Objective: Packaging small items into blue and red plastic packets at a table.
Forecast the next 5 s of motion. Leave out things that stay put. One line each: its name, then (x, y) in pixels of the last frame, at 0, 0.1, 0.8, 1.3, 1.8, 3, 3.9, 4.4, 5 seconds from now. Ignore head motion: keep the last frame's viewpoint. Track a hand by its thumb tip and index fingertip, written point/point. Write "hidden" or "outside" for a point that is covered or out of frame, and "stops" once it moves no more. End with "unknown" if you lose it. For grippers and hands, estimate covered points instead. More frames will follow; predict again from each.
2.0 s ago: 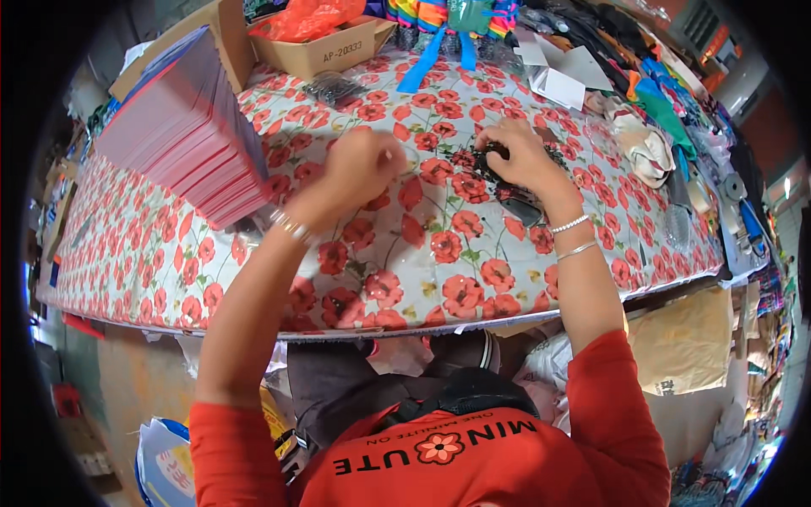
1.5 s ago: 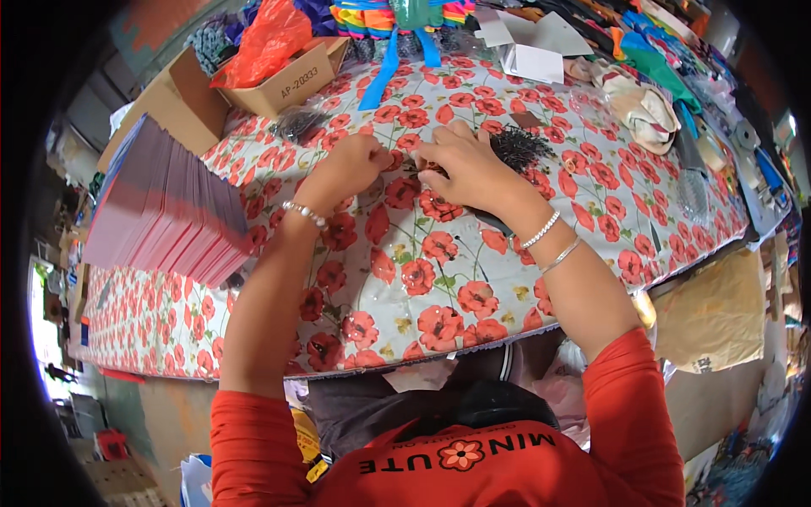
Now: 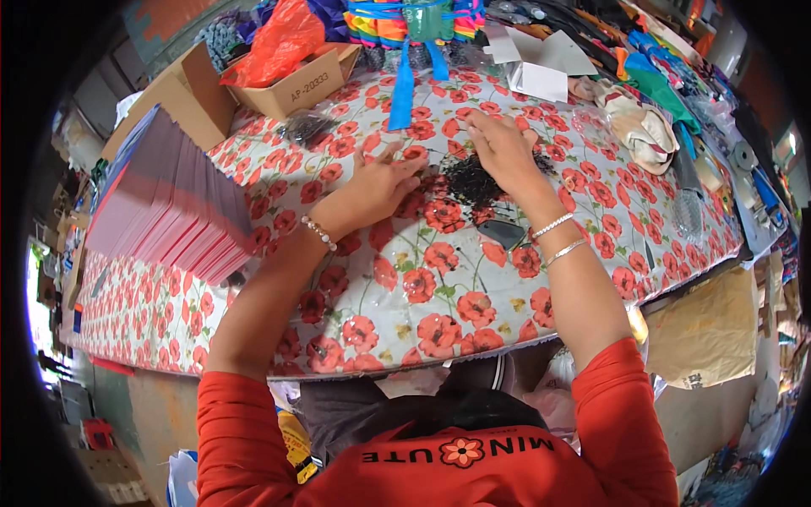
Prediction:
blue and red printed card: (124, 155) (124, 155) (136, 148) (68, 178) (269, 391) (373, 463) (201, 376) (227, 435) (270, 451)
small black tag fastener: hidden hidden hidden hidden hidden hidden (177, 319) (190, 324) (208, 330)
left hand: (410, 179)/(416, 162) (383, 187)/(396, 169) (128, 134)/(130, 134) unknown
right hand: (470, 134)/(467, 128) (471, 131)/(468, 127) (405, 148)/(404, 141) (368, 187)/(367, 185) (265, 324)/(276, 316) (385, 399)/(387, 388) (189, 332)/(195, 322) (173, 354)/(163, 322) (197, 354)/(193, 315)

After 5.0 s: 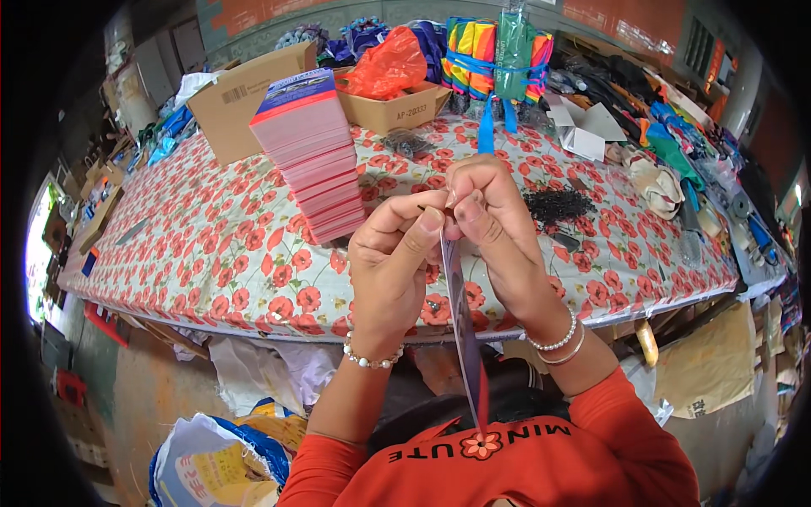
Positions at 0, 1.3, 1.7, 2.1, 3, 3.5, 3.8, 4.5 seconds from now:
blue and red printed card: (464, 323) (436, 284) (438, 290) (429, 303) (436, 325) (437, 322) (432, 336) (276, 385)
small black tag fastener: (447, 210) (457, 222) (449, 242) (447, 242) (451, 250) (435, 242) (431, 244) hidden
left hand: (432, 217)/(439, 192) (423, 237)/(427, 216) (436, 255)/(419, 187) (436, 252)/(387, 159) (446, 259)/(417, 203) (423, 253)/(403, 220) (422, 259)/(400, 225) (223, 384)/(224, 361)
right hand: (457, 213)/(446, 194) (470, 233)/(462, 221) (466, 243)/(457, 231) (460, 238)/(446, 232) (456, 253)/(448, 241) (455, 238)/(452, 222) (429, 245)/(421, 236) (456, 198)/(445, 190)

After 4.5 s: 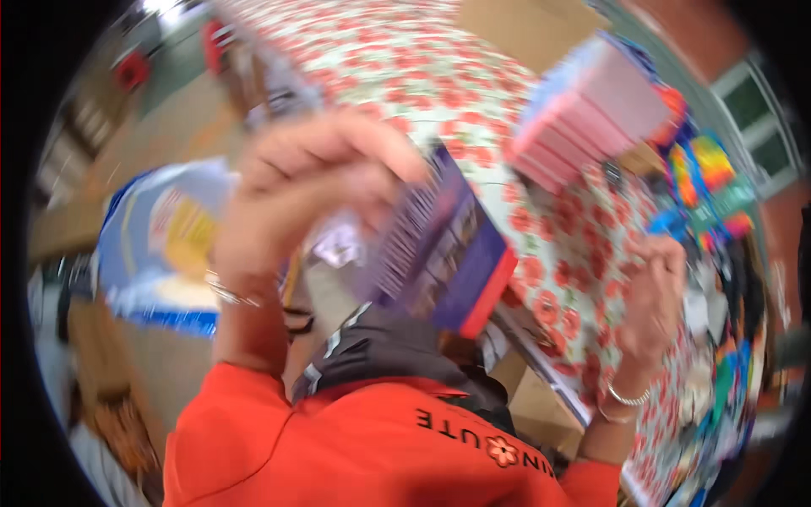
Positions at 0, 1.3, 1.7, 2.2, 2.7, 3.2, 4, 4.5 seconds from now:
blue and red printed card: (633, 62) (633, 62) (633, 62) (633, 62) (633, 62) (633, 62) (633, 62) (614, 66)
left hand: (373, 179)/(405, 161) (452, 202)/(488, 187) (635, 260)/(636, 262) (640, 264)/(630, 257) (664, 264)/(664, 264) (662, 260)/(664, 260) (666, 53)/(665, 29) (611, 19)/(601, 19)
right hand: (655, 260)/(652, 245) (628, 296)/(636, 289) (653, 308)/(656, 300) (663, 307)/(668, 297) (657, 295)/(666, 279) (657, 291)/(666, 276) (696, 321)/(692, 309) (654, 310)/(648, 303)

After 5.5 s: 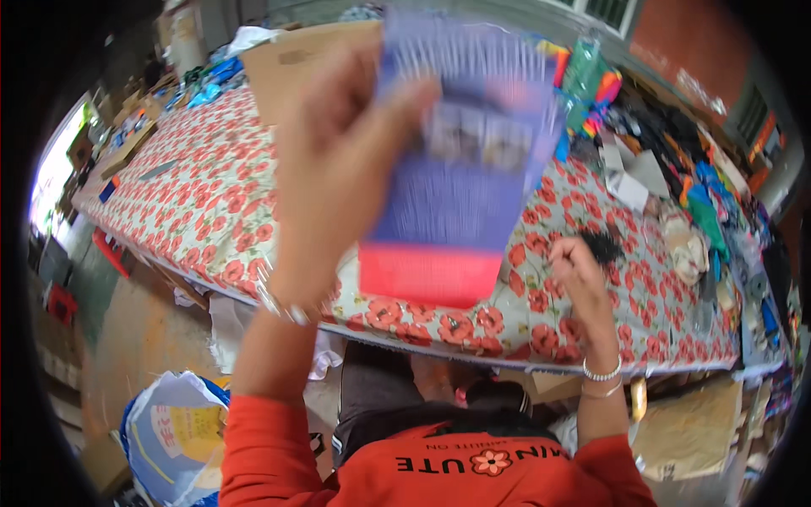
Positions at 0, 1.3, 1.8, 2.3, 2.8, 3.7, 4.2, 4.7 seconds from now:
blue and red printed card: (446, 165) (471, 279) (500, 275) (491, 270) (507, 291) (455, 341) (487, 313) (486, 329)
blue and red printed card: (547, 133) hidden (463, 273) stops
small black tag fastener: hidden hidden hidden hidden (509, 231) (506, 236) (494, 256) (494, 279)
left hand: (414, 86)/(408, 63) (475, 261)/(473, 208) (483, 267)/(497, 226) (488, 224)/(493, 210) (495, 235)/(503, 230) (491, 249)/(499, 241) (470, 258)/(479, 247) (474, 291)/(481, 246)
right hand: (558, 261)/(551, 263) (507, 214)/(506, 204) (505, 223)/(504, 216) (513, 235)/(505, 237) (517, 232)/(520, 222) (519, 233)/(504, 215) (509, 255)/(500, 247) (504, 282)/(499, 269)

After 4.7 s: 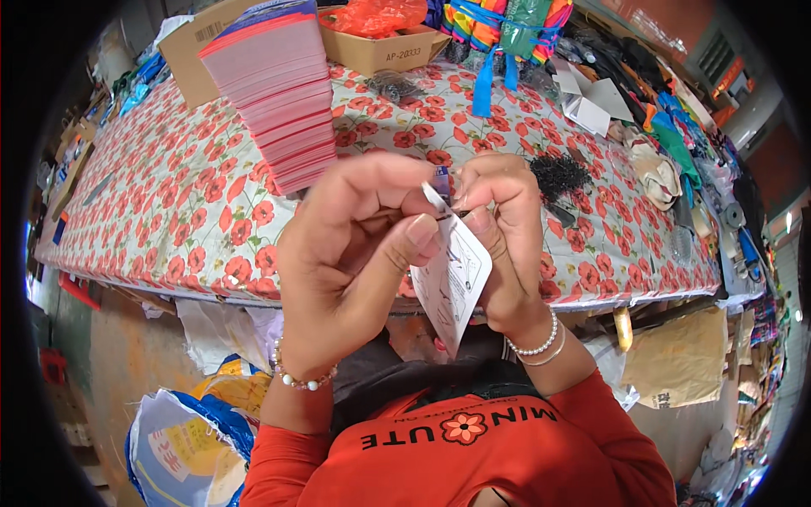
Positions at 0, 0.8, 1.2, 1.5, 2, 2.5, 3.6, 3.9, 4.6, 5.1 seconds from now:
blue and red printed card: (450, 276) (462, 259) (453, 322) (303, 337) (201, 464) hidden hidden hidden hidden hidden
blue and red printed card: (441, 181) (441, 181) (441, 181) (441, 181) (441, 181) (441, 181) (441, 181) (441, 181) (435, 202) (419, 228)
small black tag fastener: (447, 213) (467, 227) hidden hidden hidden hidden hidden hidden hidden hidden
left hand: (424, 232)/(424, 174) (449, 236)/(444, 156) (433, 241)/(415, 187) (232, 317)/(227, 261) (175, 475)/(173, 468) (142, 415)/(135, 391) (467, 141)/(462, 141) (508, 145)/(502, 136) (414, 173)/(405, 148) (394, 218)/(372, 176)
right hand: (461, 216)/(453, 201) (466, 230)/(465, 220) (447, 240)/(439, 225) (473, 202)/(433, 167) (407, 212)/(399, 212) (514, 148)/(507, 118) (527, 155)/(526, 139) (514, 160)/(514, 149) (472, 181)/(468, 176) (424, 178)/(428, 179)

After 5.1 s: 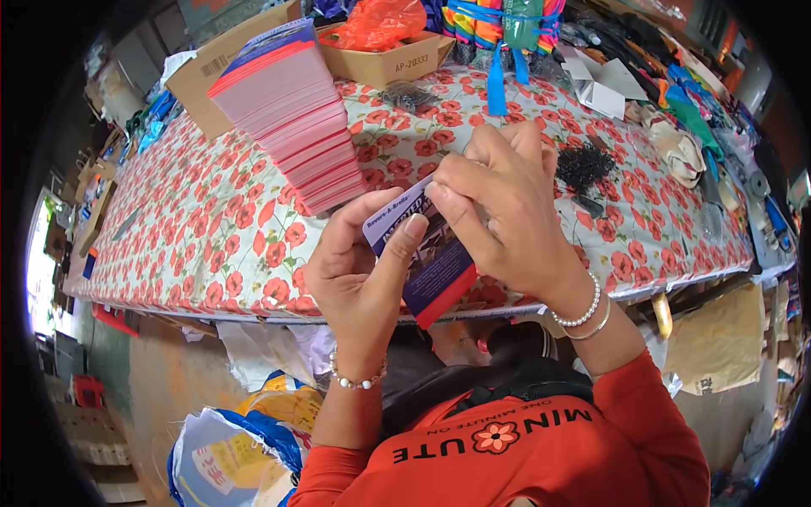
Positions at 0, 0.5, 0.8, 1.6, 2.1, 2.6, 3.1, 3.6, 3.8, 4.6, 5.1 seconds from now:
blue and red printed card: (424, 253) (430, 266) (447, 247) (479, 273) (483, 255) (474, 226) (447, 303) (414, 339) (425, 333) (447, 276) (467, 299)
small black tag fastener: hidden hidden hidden hidden hidden (453, 174) (454, 177) (455, 181) (460, 180) (471, 221) (469, 234)
left hand: (419, 231)/(392, 193) (429, 255)/(402, 212) (437, 266)/(430, 220) (392, 190)/(413, 180) (397, 209)/(419, 149) (434, 197)/(441, 151) (444, 196)/(457, 162) (439, 200)/(451, 174) (446, 209)/(456, 182) (439, 234)/(451, 209) (447, 253)/(403, 170)
right hand: (443, 190)/(447, 190) (436, 209)/(440, 211) (453, 212)/(455, 216) (468, 213)/(458, 223) (484, 188)/(466, 201) (480, 197)/(470, 201) (476, 183)/(481, 156) (485, 190)/(463, 163) (462, 198)/(457, 181) (470, 228)/(466, 215) (470, 237)/(467, 222)

